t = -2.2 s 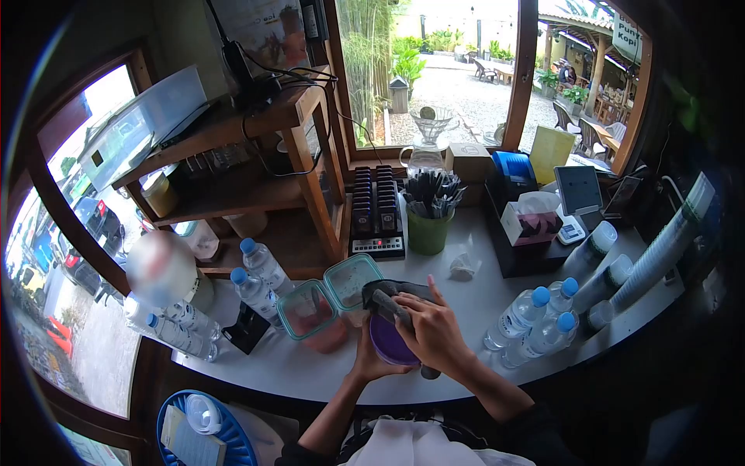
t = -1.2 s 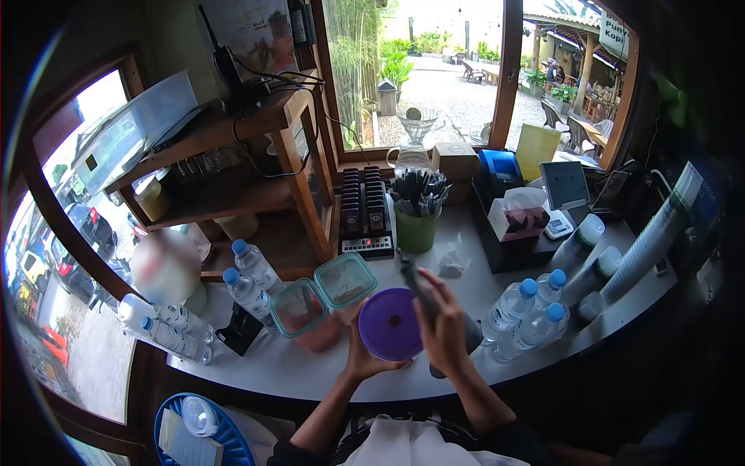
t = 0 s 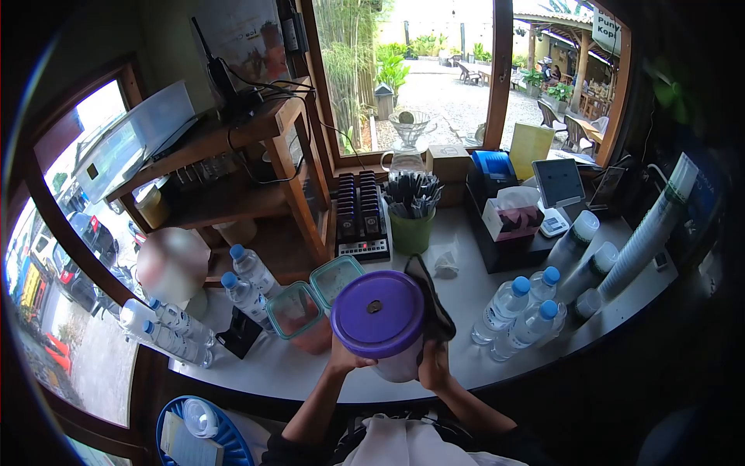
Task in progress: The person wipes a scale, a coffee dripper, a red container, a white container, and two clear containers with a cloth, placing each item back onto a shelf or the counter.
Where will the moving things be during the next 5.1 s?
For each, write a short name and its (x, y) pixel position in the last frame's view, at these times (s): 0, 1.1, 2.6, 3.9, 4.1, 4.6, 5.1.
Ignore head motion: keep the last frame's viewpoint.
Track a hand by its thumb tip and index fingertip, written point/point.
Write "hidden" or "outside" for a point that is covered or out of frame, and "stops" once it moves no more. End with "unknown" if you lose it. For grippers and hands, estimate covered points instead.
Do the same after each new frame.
white container with purple lid: (382, 323) (360, 289) (403, 269) (408, 264) (414, 261) (392, 245) (386, 270)
dark gray cloth: (432, 303) (396, 318) (473, 282) (441, 335) (454, 328) (456, 317) (473, 252)
left hand: (377, 362)/(362, 305) (351, 309)/(344, 276) (414, 331)/(371, 268) (346, 274)/(390, 246) (353, 276)/(390, 242) (354, 266)/(371, 243) (338, 304)/(367, 252)
right hand: (419, 342)/(409, 316) (375, 360)/(380, 328) (383, 331)/(428, 281) (486, 297)/(457, 284) (470, 303)/(449, 291) (411, 339)/(422, 309) (481, 289)/(438, 267)

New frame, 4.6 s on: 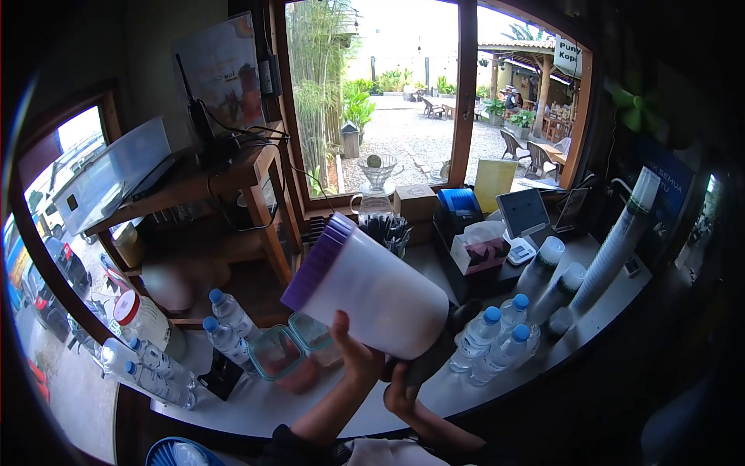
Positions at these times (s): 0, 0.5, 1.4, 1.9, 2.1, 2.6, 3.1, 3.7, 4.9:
white container with purple lid: (368, 289) (365, 312) (346, 302) (342, 324) (335, 315) (286, 298) (178, 315) (137, 302) (215, 282)
dark gray cloth: (433, 349) (444, 290) (405, 282) (375, 279) (370, 384) (394, 337) (316, 318) (256, 328) (282, 326)
left hand: (335, 311)/(348, 287) (323, 346)/(345, 296) (308, 322)/(306, 275) (348, 356)/(319, 310) (355, 366)/(321, 323) (323, 363)/(296, 309) (178, 374)/(184, 317) (161, 304)/(125, 303) (230, 278)/(199, 263)
right hand: (393, 373)/(400, 345) (454, 322)/(412, 306) (432, 318)/(422, 288) (399, 296)/(375, 292) (407, 332)/(378, 319) (430, 324)/(409, 314) (321, 308)/(327, 292) (265, 302)/(263, 296) (298, 299)/(294, 300)

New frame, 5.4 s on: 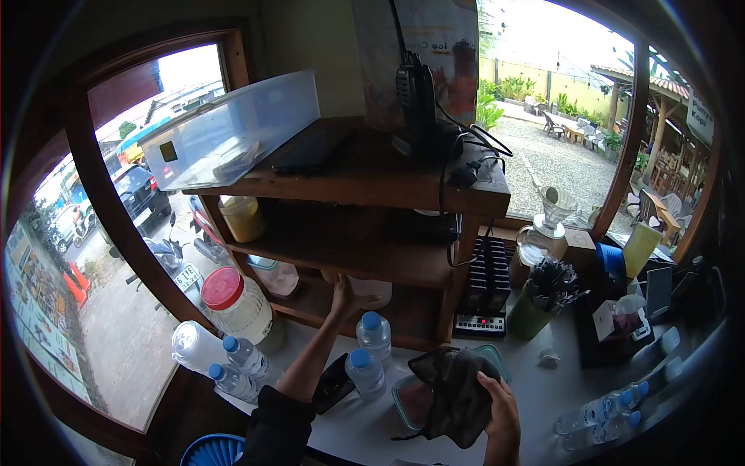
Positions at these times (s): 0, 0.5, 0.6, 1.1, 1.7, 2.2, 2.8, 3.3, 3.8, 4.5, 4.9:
white container with purple lid: (369, 291) (382, 286) (378, 284) (386, 279) stops
dark gray cloth: (454, 393) (465, 393) (467, 393) (504, 395) (536, 400) (510, 408) (559, 409) (547, 421) (547, 415) stops
clear teal-lidded container with reddish contents: (414, 402) (414, 402) (414, 402) (414, 402) (414, 402) (426, 406) (477, 436) (517, 399) (518, 405) (518, 415) (502, 425)
left hand: (379, 298)/(344, 265) (388, 280)/(365, 262) (382, 274)/(365, 260) (355, 281)/(354, 269) (426, 435)/(441, 363) (437, 444)/(421, 373) outside/(474, 415) (512, 448)/(517, 397) (509, 449)/(513, 399) (522, 448)/(525, 396) (514, 448)/(516, 398)

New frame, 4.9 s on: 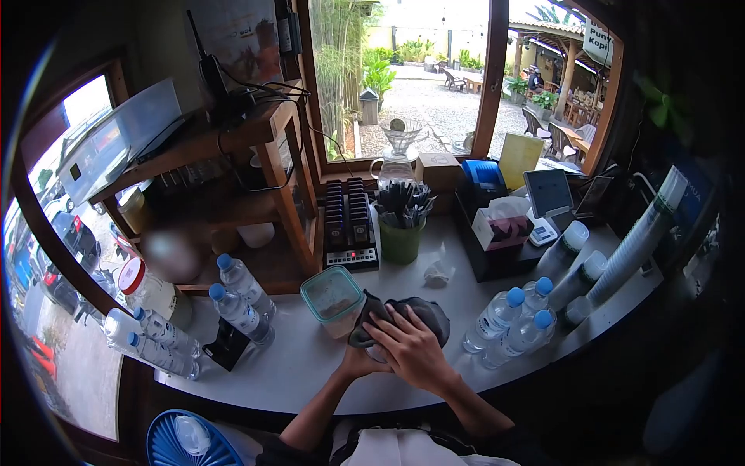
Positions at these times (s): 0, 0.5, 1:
dark gray cloth: (404, 319) (406, 316) (423, 337)
clear teal-lidded container with reddish contents: (384, 347) (389, 336) (392, 329)
left hand: (398, 368)/(380, 314) (403, 366)/(381, 310) (409, 357)/(371, 313)
right hand: (380, 346)/(372, 327) (426, 323)/(406, 317) (430, 332)/(422, 332)

